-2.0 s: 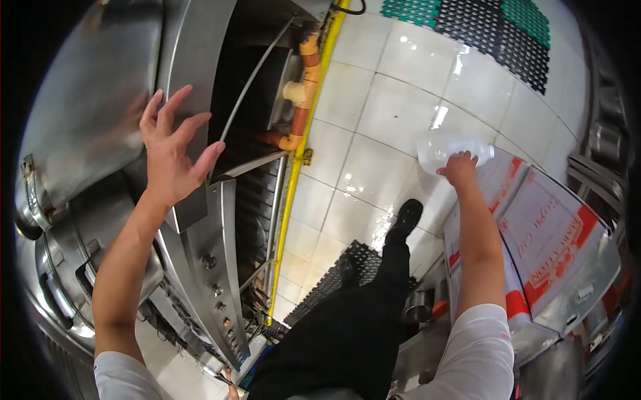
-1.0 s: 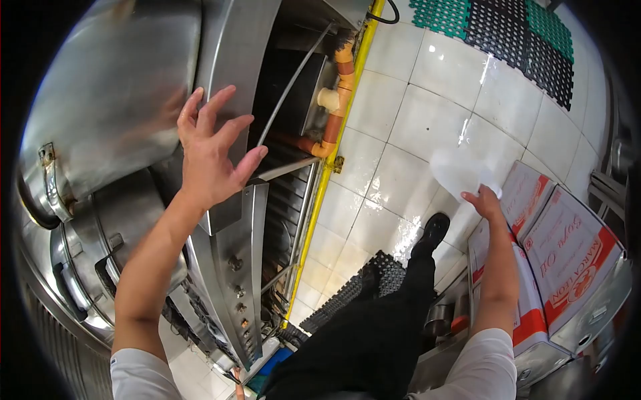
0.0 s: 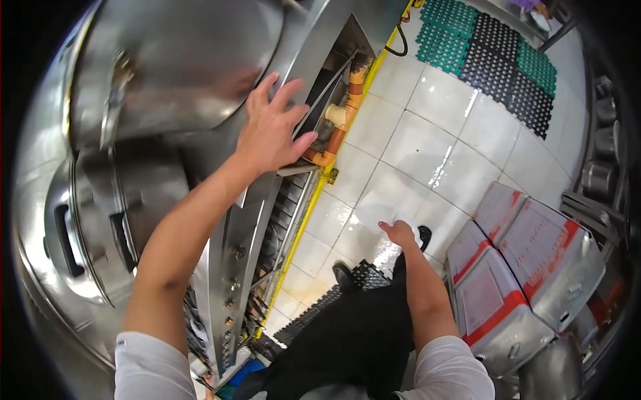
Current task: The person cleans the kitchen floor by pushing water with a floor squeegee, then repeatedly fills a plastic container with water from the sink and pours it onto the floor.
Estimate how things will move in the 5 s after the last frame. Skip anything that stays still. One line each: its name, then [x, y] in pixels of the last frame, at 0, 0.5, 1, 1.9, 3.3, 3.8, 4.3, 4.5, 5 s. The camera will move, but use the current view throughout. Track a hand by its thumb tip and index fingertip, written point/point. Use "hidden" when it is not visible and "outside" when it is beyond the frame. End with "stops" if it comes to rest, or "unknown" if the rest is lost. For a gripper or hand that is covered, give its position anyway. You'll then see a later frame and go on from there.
translucent white plastic jug scoop: [386, 213] [392, 260] [371, 318] [294, 324] [267, 396] outside outside outside outside
left hand: [309, 132]/[305, 109] [334, 301]/[338, 280] [254, 349]/[254, 346] [298, 384]/[300, 384] outside outside outside outside outside
right hand: [379, 222]/[394, 227] [394, 276]/[407, 274] [366, 334]/[389, 320] [289, 333]/[306, 319] [263, 395]/[264, 390] outside outside outside outside

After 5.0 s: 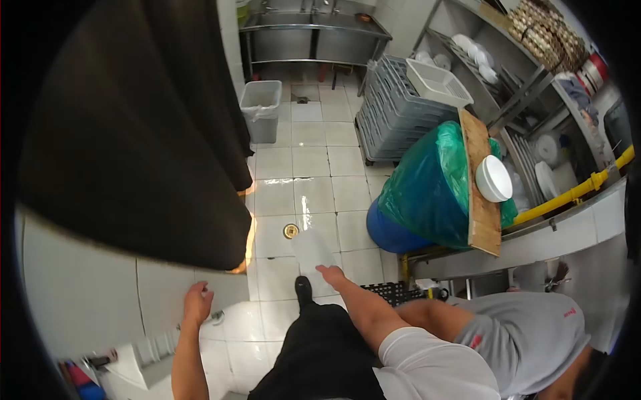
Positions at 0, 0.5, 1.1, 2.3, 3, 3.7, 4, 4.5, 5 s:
translucent white plastic jug scoop: [314, 255] [309, 194] [352, 189] [357, 76] [361, 22] [336, 24] [338, 21] [345, 9] [355, 24]
left hand: [211, 291]/[206, 281] [218, 283]/[215, 282] [230, 135]/[229, 138] [290, 66]/[288, 68] [285, 74]/[284, 77] [282, 57]/[281, 60] [278, 58]/[277, 61] [274, 55]/[274, 57] [309, 55]/[310, 58]
right hand: [317, 263]/[326, 268] [319, 196]/[323, 207] [354, 186]/[352, 198] [358, 76]/[358, 84] [354, 27]/[360, 25] [340, 22]/[342, 29] [343, 20]/[344, 26] [350, 11]/[348, 14] [350, 26]/[348, 29]

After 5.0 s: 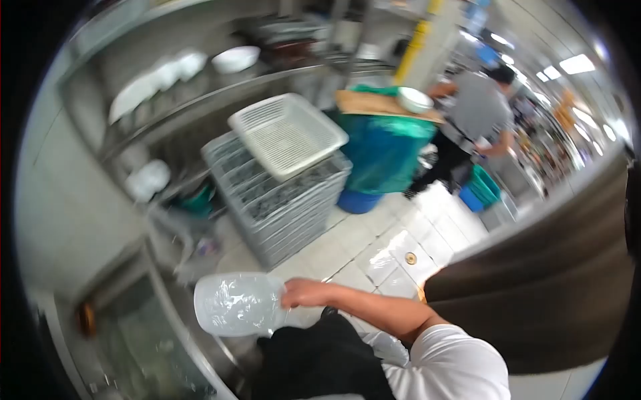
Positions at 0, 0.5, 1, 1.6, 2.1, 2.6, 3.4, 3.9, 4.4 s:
translucent white plastic jug scoop: [240, 304] [384, 258] [439, 259] [463, 254] [477, 239] [488, 216] [494, 184] [492, 170] [484, 150]
left hand: [267, 373]/[266, 370] [304, 298]/[303, 297] [291, 293]/[290, 292] [433, 192]/[429, 190] [378, 216]/[373, 218] [465, 176]/[462, 177] [461, 183]/[460, 183] [477, 137]/[469, 133] [464, 149]/[463, 146]
right hand: [284, 302]/[286, 305] [401, 276]/[397, 278] [445, 276]/[442, 275] [464, 270]/[461, 269] [479, 252]/[476, 252] [491, 226]/[488, 226] [499, 193]/[497, 193] [498, 176]/[496, 177] [491, 156]/[488, 156]

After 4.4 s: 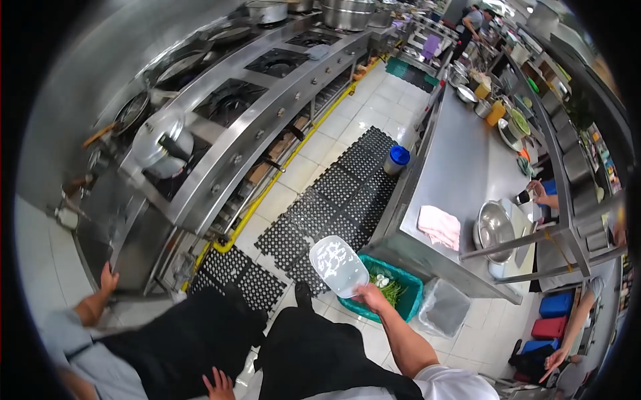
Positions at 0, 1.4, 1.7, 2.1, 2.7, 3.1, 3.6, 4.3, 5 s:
translucent white plastic jug scoop: [339, 266] [382, 99] [388, 98] [390, 102] [372, 73] [369, 71] [399, 107] [372, 93] [404, 108]
left hand: [218, 373]/[215, 367] [330, 64]/[329, 64] [356, 46]/[357, 43] [356, 49]/[359, 47] stops
right hand: [357, 287]/[351, 284] [391, 108]/[388, 110] [397, 105]/[395, 106] [397, 104]/[397, 107] [370, 71]/[372, 76] [376, 75]/[375, 79] [400, 105]/[404, 111] [375, 93]/[377, 98] [400, 106]/[405, 113]

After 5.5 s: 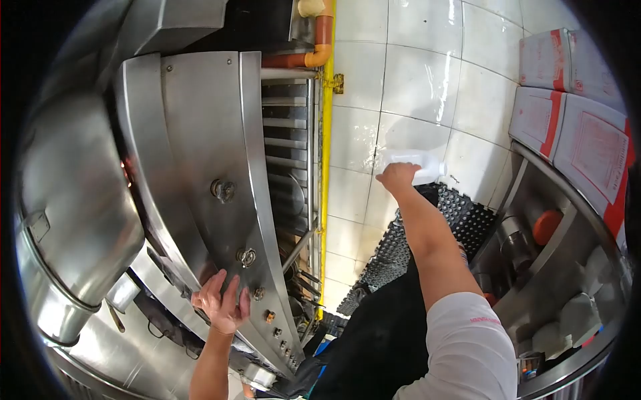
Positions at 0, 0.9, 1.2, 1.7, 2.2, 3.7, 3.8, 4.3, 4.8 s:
translucent white plastic jug scoop: [409, 166] [438, 272] [407, 324] [398, 307] [335, 333] [368, 399] [368, 399] [369, 397] [362, 395]
left hand: [242, 288]/[236, 277] [255, 329]/[243, 320] [317, 347]/[315, 341] [333, 375]/[333, 374] [360, 384]/[364, 383] [387, 388]/[389, 385] [387, 393]/[389, 392] outside [399, 386]/[399, 385]
right hand: [381, 175]/[397, 169] [437, 292]/[457, 280] [406, 340]/[432, 327] [397, 323]/[417, 300] [332, 343]/[343, 324] outside/[365, 394] outside/[365, 394] [367, 399]/[367, 392] [359, 397]/[357, 391]

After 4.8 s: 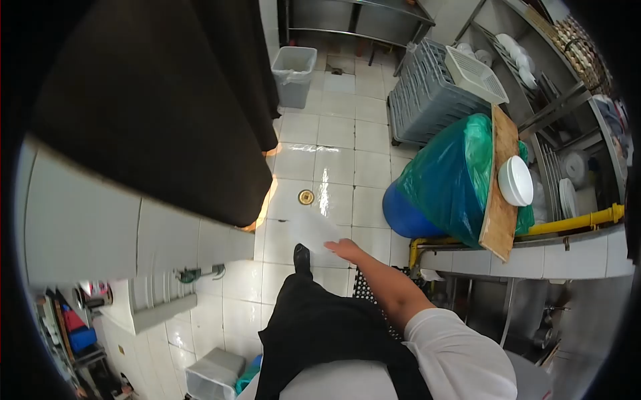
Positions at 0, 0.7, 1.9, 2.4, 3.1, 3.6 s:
translucent white plastic jug scoop: [316, 233] [371, 192] [389, 65] outside [391, 13] [382, 13]
left hand: [264, 359]/[265, 361] [272, 150]/[270, 154] [283, 94]/[282, 94] [332, 20]/[330, 21] [365, 0]/outside [366, 10]/[365, 11]
right hand: [325, 243]/[335, 247] [373, 190]/[375, 204] [389, 61]/[389, 70] [402, 1]/[405, 6] [388, 17]/[394, 18] [383, 14]/[384, 18]

